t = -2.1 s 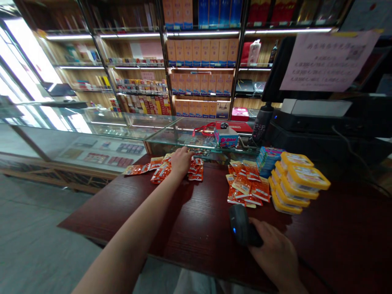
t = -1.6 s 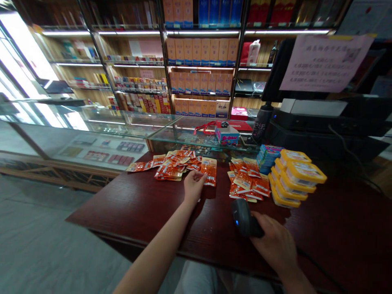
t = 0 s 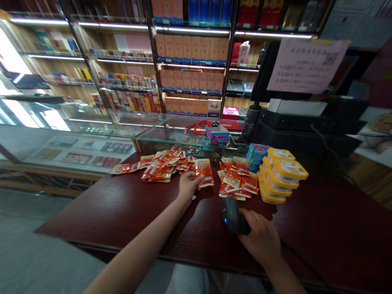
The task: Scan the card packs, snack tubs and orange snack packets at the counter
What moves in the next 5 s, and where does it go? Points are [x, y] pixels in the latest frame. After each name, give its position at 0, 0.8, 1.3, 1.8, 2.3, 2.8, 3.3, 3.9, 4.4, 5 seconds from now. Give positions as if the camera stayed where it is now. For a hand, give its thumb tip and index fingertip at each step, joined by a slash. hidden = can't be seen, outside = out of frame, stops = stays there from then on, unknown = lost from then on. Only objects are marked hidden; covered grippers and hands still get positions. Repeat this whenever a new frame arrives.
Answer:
black handheld barcode scanner: [233, 216] [234, 216] [234, 218] [233, 218] [233, 218] [233, 217] [235, 213] [226, 203] [226, 204] [232, 216]
orange snack packet: [204, 172] [229, 164] stops
orange snack packet: hidden hidden hidden hidden hidden [190, 168] [192, 178] [197, 174] [197, 173] [217, 173]
left hand: [206, 175]/[200, 178] [228, 170]/[229, 169] [188, 163]/[188, 160] [177, 166]/[170, 163] [174, 165]/[175, 166] [188, 168]/[191, 170] [192, 171]/[196, 173] [201, 179]/[201, 176] [202, 179]/[201, 176] [214, 175]/[210, 174]
right hand: [244, 224]/[238, 211] [244, 224]/[238, 212] [243, 224]/[238, 213] [244, 225]/[239, 213] [243, 225]/[238, 214] [244, 225]/[238, 213] [242, 223]/[238, 211] [218, 216]/[220, 200] [221, 217]/[221, 202] [243, 226]/[238, 211]

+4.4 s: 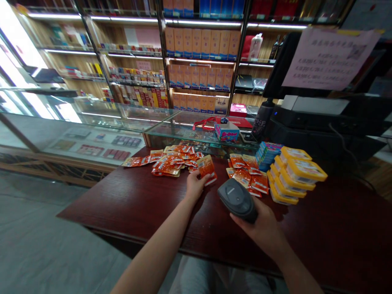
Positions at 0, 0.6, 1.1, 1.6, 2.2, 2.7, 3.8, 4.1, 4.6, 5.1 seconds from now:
black handheld barcode scanner: [238, 201] [242, 213] [244, 212] [244, 215] [243, 214] [244, 214] [237, 197] [235, 206] [244, 214] [247, 214]
orange snack packet: [206, 169] [227, 169] [247, 169] hidden hidden hidden hidden hidden hidden hidden
orange snack packet: hidden hidden hidden hidden [198, 164] [204, 164] [205, 170] [204, 170] [223, 171] [244, 174]
left hand: [212, 175]/[210, 172] [224, 172]/[220, 170] [256, 177]/[252, 174] [217, 168]/[219, 167] [192, 159]/[193, 159] [201, 167]/[200, 170] [208, 175]/[204, 169] [208, 173]/[204, 168] [224, 175]/[221, 175] [244, 178]/[240, 172]
right hand: [234, 213]/[233, 199] [253, 223]/[248, 208] [254, 222]/[249, 208] [253, 223]/[250, 209] [253, 222]/[249, 209] [254, 223]/[248, 210] [229, 207]/[230, 200] [237, 219]/[235, 207] [256, 223]/[249, 211] [256, 222]/[251, 211]

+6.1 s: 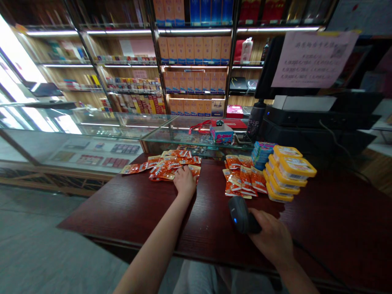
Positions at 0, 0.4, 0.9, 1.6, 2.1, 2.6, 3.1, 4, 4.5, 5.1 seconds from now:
black handheld barcode scanner: [243, 216] [242, 216] [232, 199] [232, 205] [237, 216] [237, 215] [239, 216] [239, 216] [241, 214] [230, 198]
orange snack packet: [194, 172] [200, 172] [201, 172] [200, 171] [207, 167] [239, 161] hidden hidden hidden hidden
orange snack packet: hidden hidden hidden hidden hidden hidden hidden [195, 161] [204, 171] [205, 172]
left hand: [196, 176]/[187, 171] [197, 174]/[196, 174] [208, 179]/[202, 170] [208, 178]/[202, 171] [209, 171]/[204, 174] [237, 158]/[237, 161] [214, 166]/[216, 165] [192, 159]/[193, 159] [204, 175]/[195, 168] [206, 178]/[204, 173]
right hand: [254, 223]/[248, 212] [253, 224]/[246, 212] [227, 211]/[226, 198] [233, 217]/[231, 204] [250, 222]/[243, 210] [250, 221]/[242, 210] [249, 222]/[243, 211] [249, 223]/[243, 211] [249, 223]/[244, 211] [223, 209]/[224, 197]

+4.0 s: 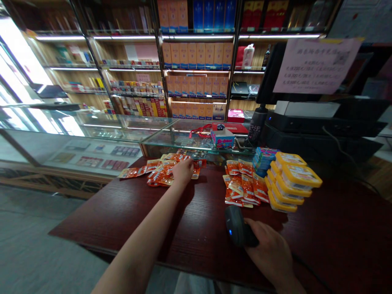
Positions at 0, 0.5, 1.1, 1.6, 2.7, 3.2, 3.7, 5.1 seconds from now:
black handheld barcode scanner: [239, 227] [242, 225] [230, 208] [231, 215] [237, 225] [238, 228] [238, 227] [234, 212]
orange snack packet: [195, 166] [204, 177] [205, 179] [205, 179] [249, 177] hidden hidden hidden
orange snack packet: hidden hidden [192, 170] [192, 170] [192, 170] [192, 170] [198, 183] [202, 177]
left hand: [192, 164]/[193, 164] [204, 181]/[194, 174] [206, 184]/[204, 179] [205, 183]/[203, 178] [251, 177]/[248, 174] [209, 178]/[210, 175] [197, 181]/[197, 183] [205, 182]/[200, 175]
right hand: [251, 235]/[244, 222] [251, 236]/[245, 221] [223, 221]/[224, 207] [233, 229]/[230, 215] [250, 236]/[242, 219] [250, 237]/[242, 221] [251, 237]/[243, 221] [234, 226]/[231, 213]

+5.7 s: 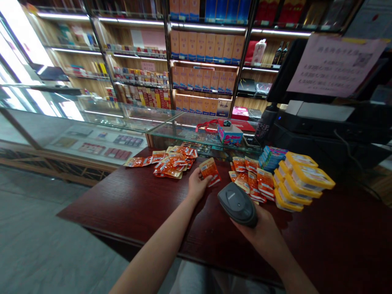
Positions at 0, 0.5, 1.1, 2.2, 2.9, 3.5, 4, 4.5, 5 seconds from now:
black handheld barcode scanner: [238, 205] [242, 222] [247, 222] [247, 223] [246, 222] [244, 212] [242, 211] [243, 218] [241, 220]
orange snack packet: [209, 171] [212, 174] [241, 178] hidden hidden hidden hidden hidden hidden
orange snack packet: hidden hidden hidden hidden [198, 164] [214, 175] [214, 175] [214, 174] [235, 163]
left hand: [213, 177]/[209, 169] [214, 176]/[211, 174] [244, 180]/[235, 179] [182, 159]/[172, 156] [198, 165]/[194, 166] [216, 185]/[214, 177] [215, 185]/[215, 177] [218, 183]/[212, 179] [232, 163]/[227, 166]
right hand: [234, 217]/[231, 201] [255, 232]/[247, 217] [259, 229]/[254, 216] [256, 231]/[253, 218] [255, 230]/[252, 216] [244, 226]/[242, 212] [240, 226]/[237, 212] [254, 228]/[247, 215] [253, 227]/[247, 214]

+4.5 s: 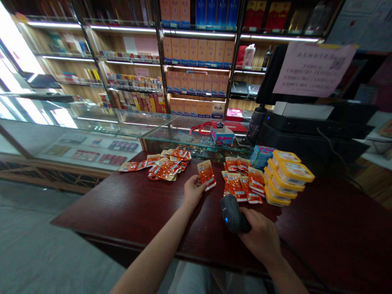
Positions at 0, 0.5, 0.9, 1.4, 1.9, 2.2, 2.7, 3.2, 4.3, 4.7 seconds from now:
black handheld barcode scanner: [234, 216] [232, 218] [233, 217] [234, 218] [234, 218] [234, 218] [234, 215] [233, 206] [238, 211] [237, 212]
orange snack packet: [206, 175] [226, 164] [232, 162] [230, 164] [230, 164] [230, 164] [230, 164] [230, 164] [230, 164] hidden
orange snack packet: hidden hidden hidden hidden hidden [155, 168] [195, 169] [207, 177] [211, 168] [235, 162]
left hand: [210, 184]/[205, 180] [224, 164]/[219, 166] [230, 165]/[231, 167] [200, 167]/[202, 164] [173, 171]/[155, 166] [172, 170]/[159, 161] [200, 173]/[198, 171] [211, 185]/[211, 178] [213, 176]/[212, 175] [236, 162]/[232, 161]
right hand: [244, 225]/[238, 213] [244, 224]/[238, 212] [244, 224]/[237, 211] [244, 226]/[238, 213] [242, 226]/[239, 213] [242, 225]/[238, 212] [244, 224]/[238, 209] [229, 219]/[229, 207] [249, 221]/[243, 208] [249, 220]/[242, 207]

